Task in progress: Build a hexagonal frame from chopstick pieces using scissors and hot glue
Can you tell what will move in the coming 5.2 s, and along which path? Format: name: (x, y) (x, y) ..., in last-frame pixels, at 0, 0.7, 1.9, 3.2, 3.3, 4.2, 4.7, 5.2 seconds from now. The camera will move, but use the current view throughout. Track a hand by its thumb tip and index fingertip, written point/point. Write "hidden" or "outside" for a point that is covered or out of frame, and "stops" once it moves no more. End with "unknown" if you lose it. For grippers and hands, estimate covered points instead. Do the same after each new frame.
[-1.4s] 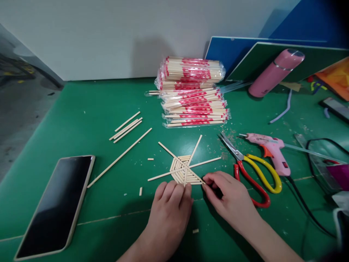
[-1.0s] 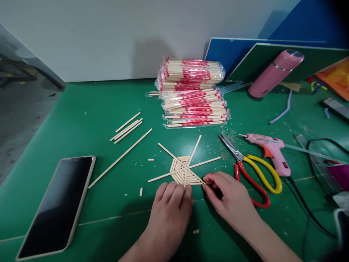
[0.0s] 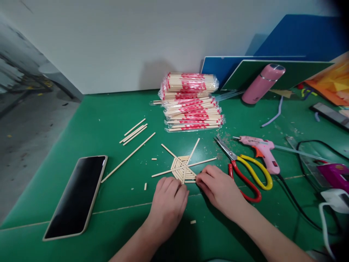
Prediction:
pink hot glue gun: (261, 148) (261, 148) (260, 148) (228, 185) stops
short cut chopstick segment: (189, 182) (195, 189) (193, 194) stops
left hand: (187, 191)/(187, 192) (190, 191)/(190, 194) (189, 200)/(191, 198) (186, 205)/(192, 198) stops
right hand: (200, 182)/(198, 184) (220, 174)/(219, 171) (261, 165)/(255, 160) (226, 204)/(218, 190) (226, 204)/(218, 192) (225, 203)/(219, 195) (226, 205)/(218, 195) (227, 206)/(218, 192)

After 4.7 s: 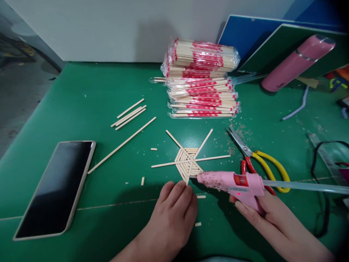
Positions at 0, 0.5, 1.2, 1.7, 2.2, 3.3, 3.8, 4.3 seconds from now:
pink hot glue gun: (240, 186) (240, 186) (244, 187) (246, 189) (251, 190) (258, 191) (262, 194) (263, 196)
right hand: (240, 210)/(230, 196) (241, 211)/(230, 193) (243, 213)/(234, 201) (244, 214)/(238, 202) (247, 213)/(238, 196) (257, 221)/(250, 213) (259, 222)/(252, 212) (261, 222)/(257, 219)

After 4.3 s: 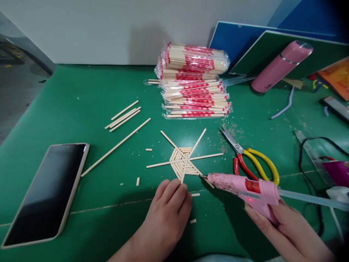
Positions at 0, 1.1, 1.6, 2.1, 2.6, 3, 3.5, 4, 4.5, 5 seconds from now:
pink hot glue gun: (252, 190) (254, 191) (270, 174) (278, 132) (265, 134) stops
short cut chopstick segment: (195, 194) (195, 195) (194, 194) (198, 185) (198, 179) (197, 177) (198, 177) (193, 177) stops
left hand: (189, 204)/(193, 198) (190, 205)/(192, 199) (188, 203)/(191, 198) (191, 188)/(194, 191) (191, 182)/(193, 184) (191, 181)/(192, 181) (192, 180)/(194, 178) (185, 184)/(185, 172) stops
right hand: (251, 215)/(248, 213) (252, 218)/(246, 207) (260, 197)/(261, 200) (276, 143)/(273, 146) (230, 167)/(228, 163) (212, 176)/(207, 173) (210, 177)/(205, 174) (198, 182)/(200, 170) (196, 177)/(198, 172) (196, 177)/(199, 171)

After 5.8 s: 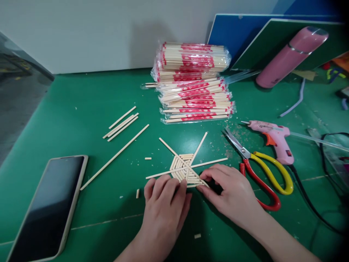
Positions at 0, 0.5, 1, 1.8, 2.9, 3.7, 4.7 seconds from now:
left hand: (188, 192)/(189, 184) (188, 191)/(189, 184) (187, 192)/(189, 185) (190, 189)/(188, 187) (189, 191)/(190, 186) (183, 199)/(187, 191) (180, 201)/(180, 205)
right hand: (201, 185)/(202, 182) (201, 184)/(202, 181) (202, 184)/(202, 181) (209, 187)/(202, 183) (207, 186)/(203, 185) (208, 188)/(203, 185) (203, 244)/(199, 246)

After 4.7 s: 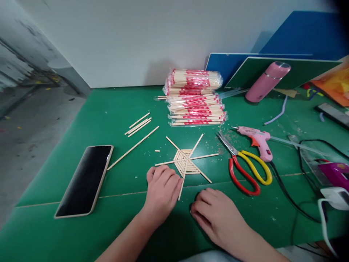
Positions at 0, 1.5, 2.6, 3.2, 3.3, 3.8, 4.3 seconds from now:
left hand: (180, 178)/(180, 182) (185, 182)/(190, 171) (188, 172)/(189, 169) (185, 171)/(189, 170) (185, 171)/(189, 169) (185, 172)/(188, 167) (187, 171)/(190, 166)
right hand: (196, 212)/(193, 215) (226, 165)/(226, 155) (198, 174)/(198, 167) (196, 171)/(197, 170) (196, 171)/(197, 170) (197, 171)/(197, 169) (203, 173)/(203, 164)

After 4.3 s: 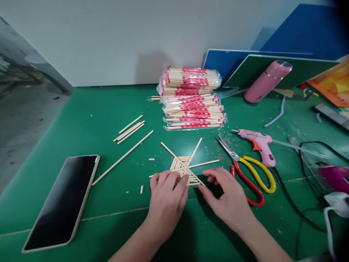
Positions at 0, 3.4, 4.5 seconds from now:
red and yellow handled scissors: (240, 164) hidden (238, 187)

